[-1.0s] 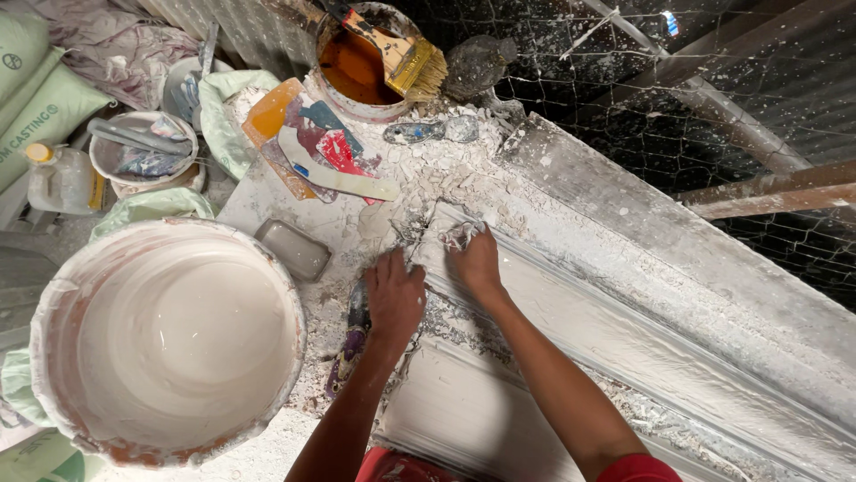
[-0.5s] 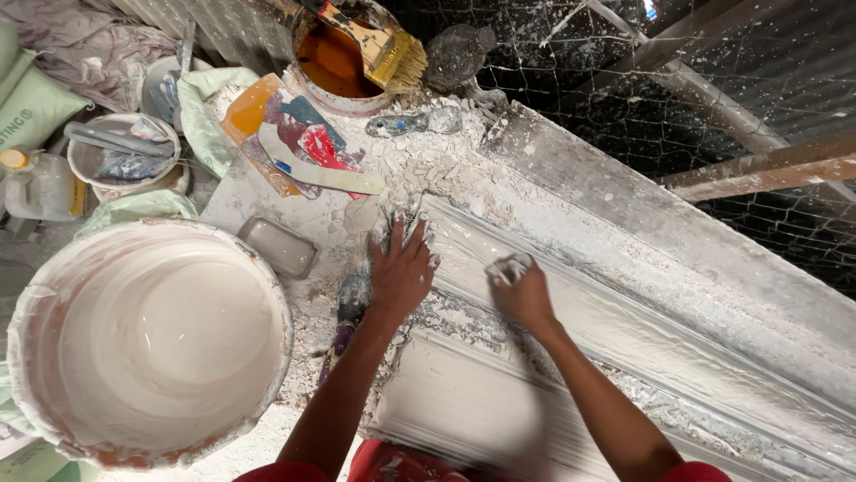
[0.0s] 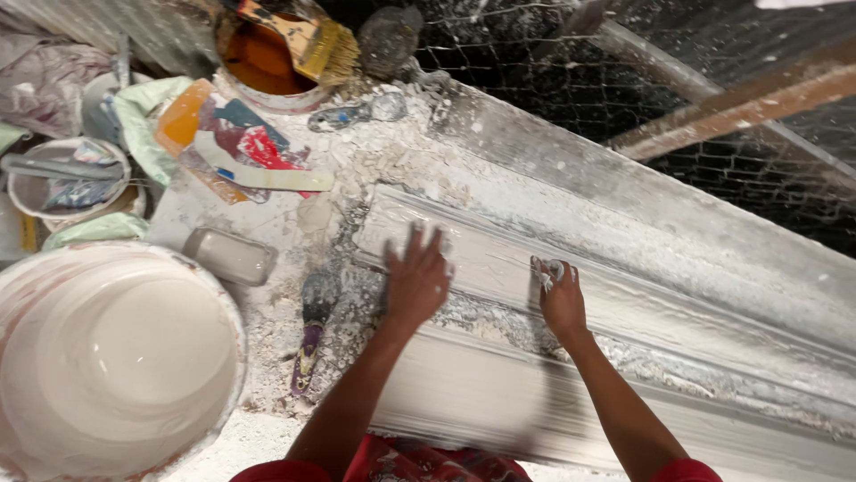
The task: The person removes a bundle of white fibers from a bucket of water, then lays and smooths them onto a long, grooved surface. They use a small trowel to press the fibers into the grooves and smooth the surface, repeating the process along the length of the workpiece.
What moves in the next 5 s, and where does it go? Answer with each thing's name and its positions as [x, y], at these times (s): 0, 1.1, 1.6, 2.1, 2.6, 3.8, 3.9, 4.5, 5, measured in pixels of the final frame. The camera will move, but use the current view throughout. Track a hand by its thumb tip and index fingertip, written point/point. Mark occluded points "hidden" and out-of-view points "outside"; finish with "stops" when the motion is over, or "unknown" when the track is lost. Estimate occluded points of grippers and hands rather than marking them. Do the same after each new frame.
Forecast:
left hand: [447, 265]/[439, 243] [384, 243]/[375, 233] [387, 241]/[383, 222] [388, 243]/[379, 231] [493, 288]/[481, 273] [799, 475]/[791, 472] [817, 476]/[806, 468] outside outside
right hand: [542, 287]/[539, 265] [569, 304]/[583, 274] [542, 281]/[563, 258] [436, 248]/[461, 215] [574, 296]/[593, 269] [820, 369]/[829, 347] [835, 374]/[844, 352] outside outside

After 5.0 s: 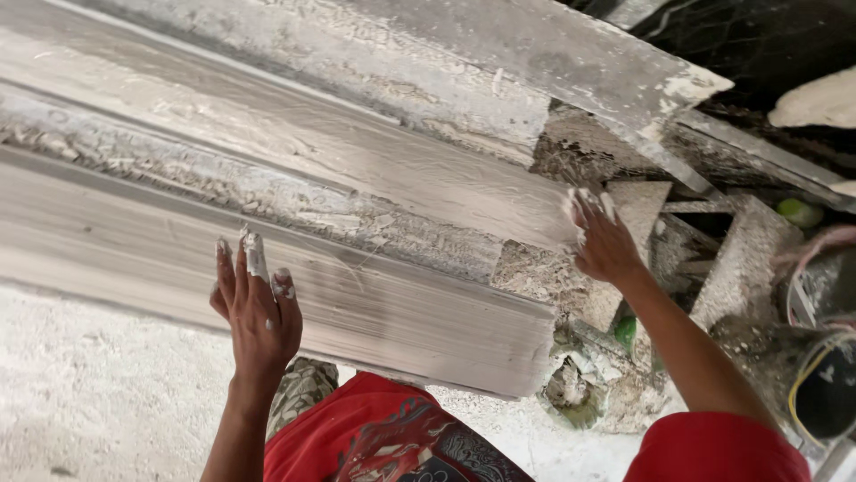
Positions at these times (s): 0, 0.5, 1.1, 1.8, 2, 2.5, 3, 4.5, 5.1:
left hand: [283, 278]/[254, 245] [237, 291]/[202, 263] [47, 279]/outside outside outside outside outside outside outside
right hand: [577, 255]/[588, 236] [467, 215]/[448, 171] [218, 114]/[183, 64] outside outside outside outside outside outside

